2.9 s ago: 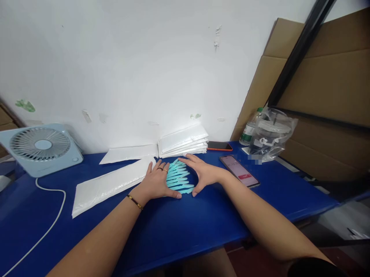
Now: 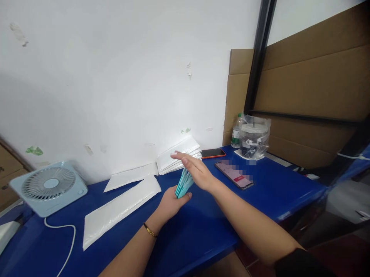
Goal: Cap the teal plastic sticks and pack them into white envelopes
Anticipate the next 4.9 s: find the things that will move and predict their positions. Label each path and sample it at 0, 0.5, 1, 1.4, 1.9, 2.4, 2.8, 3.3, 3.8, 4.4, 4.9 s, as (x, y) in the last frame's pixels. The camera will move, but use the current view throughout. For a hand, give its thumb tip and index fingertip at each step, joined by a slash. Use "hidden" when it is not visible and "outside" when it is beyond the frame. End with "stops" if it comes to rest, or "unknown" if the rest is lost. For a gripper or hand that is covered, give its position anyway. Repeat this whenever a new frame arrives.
bunch of teal plastic sticks: (184, 182) (176, 194) (179, 176) (191, 168) (186, 179) (180, 181) (175, 181) (176, 186) (183, 190) (188, 192) (190, 195)
white padded envelope: (121, 209) (121, 209) (116, 208) (143, 206) (146, 200) (148, 201) (144, 201) (150, 202) (152, 209) (154, 211) (155, 215)
left hand: (190, 194)/(183, 199) (171, 193)/(171, 191) (134, 198)/(142, 189) (166, 200)/(162, 172) (157, 205)/(163, 185) (160, 200)/(165, 185) (150, 204)/(160, 186) (162, 207)/(168, 190) (177, 206)/(176, 189) (128, 197)/(125, 194) (152, 226)/(146, 195)
right hand: (179, 165)/(168, 166) (178, 208)/(181, 204) (186, 181)/(185, 179) (196, 173)/(192, 170) (196, 179)/(193, 178) (190, 174)/(189, 176) (186, 169)/(184, 172) (180, 177)/(181, 179) (189, 197)/(176, 182) (196, 170)/(186, 174) (201, 205)/(196, 190)

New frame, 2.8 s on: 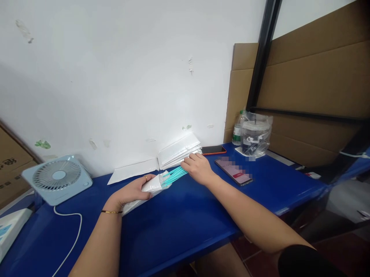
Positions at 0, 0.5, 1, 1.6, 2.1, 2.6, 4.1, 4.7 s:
bunch of teal plastic sticks: (175, 175) (176, 180) (183, 184) (188, 187) (190, 189) (191, 191) (190, 193) (188, 194)
white padded envelope: (145, 192) (150, 193) (152, 200) (154, 201) (155, 204) (158, 199) stops
left hand: (151, 196)/(161, 180) (162, 199)/(168, 184) (177, 199)/(177, 184) (131, 190)/(128, 187) (153, 217)/(148, 188) (166, 213)/(163, 183) (168, 211)/(166, 186) (168, 211)/(167, 187)
right hand: (186, 164)/(184, 167) (180, 172)/(181, 174) (189, 191)/(176, 176) (196, 165)/(186, 169) (200, 199)/(195, 185) (191, 187)/(188, 183) (197, 190)/(196, 189) (192, 191)/(192, 189)

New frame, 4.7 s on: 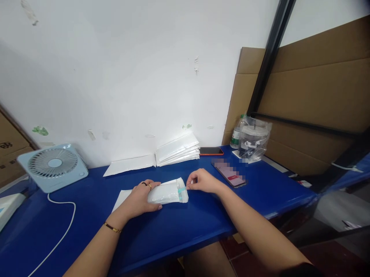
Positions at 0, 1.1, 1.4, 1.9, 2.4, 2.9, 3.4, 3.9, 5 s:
white padded envelope: (151, 197) (149, 199) (146, 201) (144, 199) (163, 150) (175, 142) stops
white padded envelope: (130, 165) (130, 165) (130, 165) (130, 165) (130, 165) (130, 165) (125, 165) (144, 173) (141, 161)
left hand: (160, 206)/(161, 183) (160, 211)/(167, 189) (162, 209)/(172, 195) (163, 201)/(173, 195) (134, 178)/(133, 165) (134, 179)/(134, 169) (138, 180)/(136, 177) (129, 170)/(135, 162) (138, 146)/(133, 141)
right hand: (186, 189)/(186, 188) (187, 188)/(181, 188) (176, 190)/(173, 185) (176, 210)/(169, 194) (179, 136)/(180, 142) (186, 129)/(190, 126) (144, 164)/(143, 164) (166, 174)/(163, 171) (167, 183)/(167, 178)

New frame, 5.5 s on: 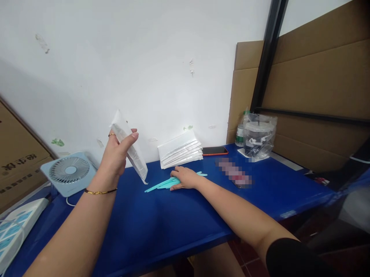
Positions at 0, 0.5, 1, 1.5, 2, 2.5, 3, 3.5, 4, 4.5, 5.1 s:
white padded envelope: (129, 146) (120, 184) (128, 144) (116, 172) (117, 185) stops
bunch of teal plastic sticks: (171, 183) (177, 182) (177, 182) (177, 182) (177, 182) (177, 182) (177, 182) (180, 183) (179, 195) (173, 198) (173, 198)
left hand: (137, 134)/(129, 125) (144, 182)/(144, 166) (130, 133)/(130, 125) (135, 170)/(129, 154) (158, 176)/(158, 177) (169, 173)/(167, 175) (180, 165)/(179, 161) (174, 191)/(172, 170) (179, 197)/(181, 180) (173, 184)/(171, 186) (170, 180)/(168, 182)
right hand: (171, 191)/(172, 177) (193, 165)/(192, 164) (197, 168)/(196, 167) (202, 170)/(200, 169) (201, 180)/(196, 172) (195, 181)/(191, 178) (179, 171)/(180, 172) (201, 191)/(190, 171) (192, 188)/(188, 181) (184, 181)/(183, 179) (186, 174)/(185, 174)

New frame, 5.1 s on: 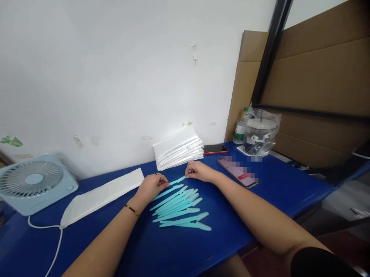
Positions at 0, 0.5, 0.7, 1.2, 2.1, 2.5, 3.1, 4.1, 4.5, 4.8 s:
left hand: (170, 184)/(168, 186) (173, 191)/(169, 189) (174, 188)/(171, 189) (172, 185)/(171, 181) (170, 186)/(168, 189) (172, 187)/(169, 188) (170, 187)/(167, 190) (170, 188)/(168, 183) (178, 197)/(173, 198) (169, 185)/(166, 184)
right hand: (188, 177)/(187, 176) (183, 184)/(183, 181) (182, 185)/(182, 183) (193, 175)/(192, 172) (191, 178)/(191, 178) (189, 191)/(188, 188) (191, 183)/(192, 182) (196, 186)/(193, 181) (194, 194)/(193, 192) (196, 176)/(196, 174)

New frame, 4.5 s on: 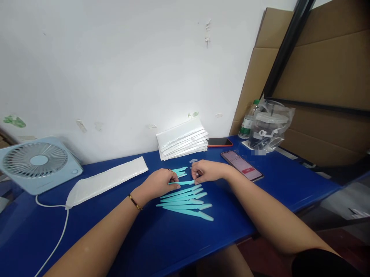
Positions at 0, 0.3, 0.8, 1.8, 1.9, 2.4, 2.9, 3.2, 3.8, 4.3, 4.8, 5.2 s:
teal plastic stick: (185, 198) (185, 198) (185, 198) (185, 198) (185, 198) (184, 197) (175, 183) hidden hidden hidden hidden hidden
teal plastic stick: (180, 203) (180, 203) (180, 203) (180, 203) (180, 203) (180, 203) (180, 203) (182, 203) (176, 182) hidden hidden hidden
teal plastic stick: (188, 207) (188, 207) (188, 207) (188, 207) (188, 207) (188, 207) (188, 207) (188, 207) (188, 207) (188, 206) (184, 192) (176, 181)
left hand: (181, 186)/(176, 187) (172, 174)/(169, 173) (180, 187)/(176, 190) (177, 180)/(173, 184) (174, 177)/(171, 179) (180, 196)/(178, 198) (174, 179)/(171, 177) (182, 202)/(180, 199) (173, 179)/(170, 180) (182, 200)/(180, 202) (180, 193)/(178, 195) (178, 188)/(174, 182)
right hand: (197, 184)/(196, 182) (200, 166)/(200, 165) (196, 186)/(196, 183) (196, 181)/(197, 178) (196, 174)/(198, 173) (198, 172)/(198, 171) (198, 168)/(199, 167) (198, 168)/(199, 167) (196, 173)/(197, 173) (197, 171)/(198, 171) (201, 186)/(199, 183) (200, 168)/(200, 167)

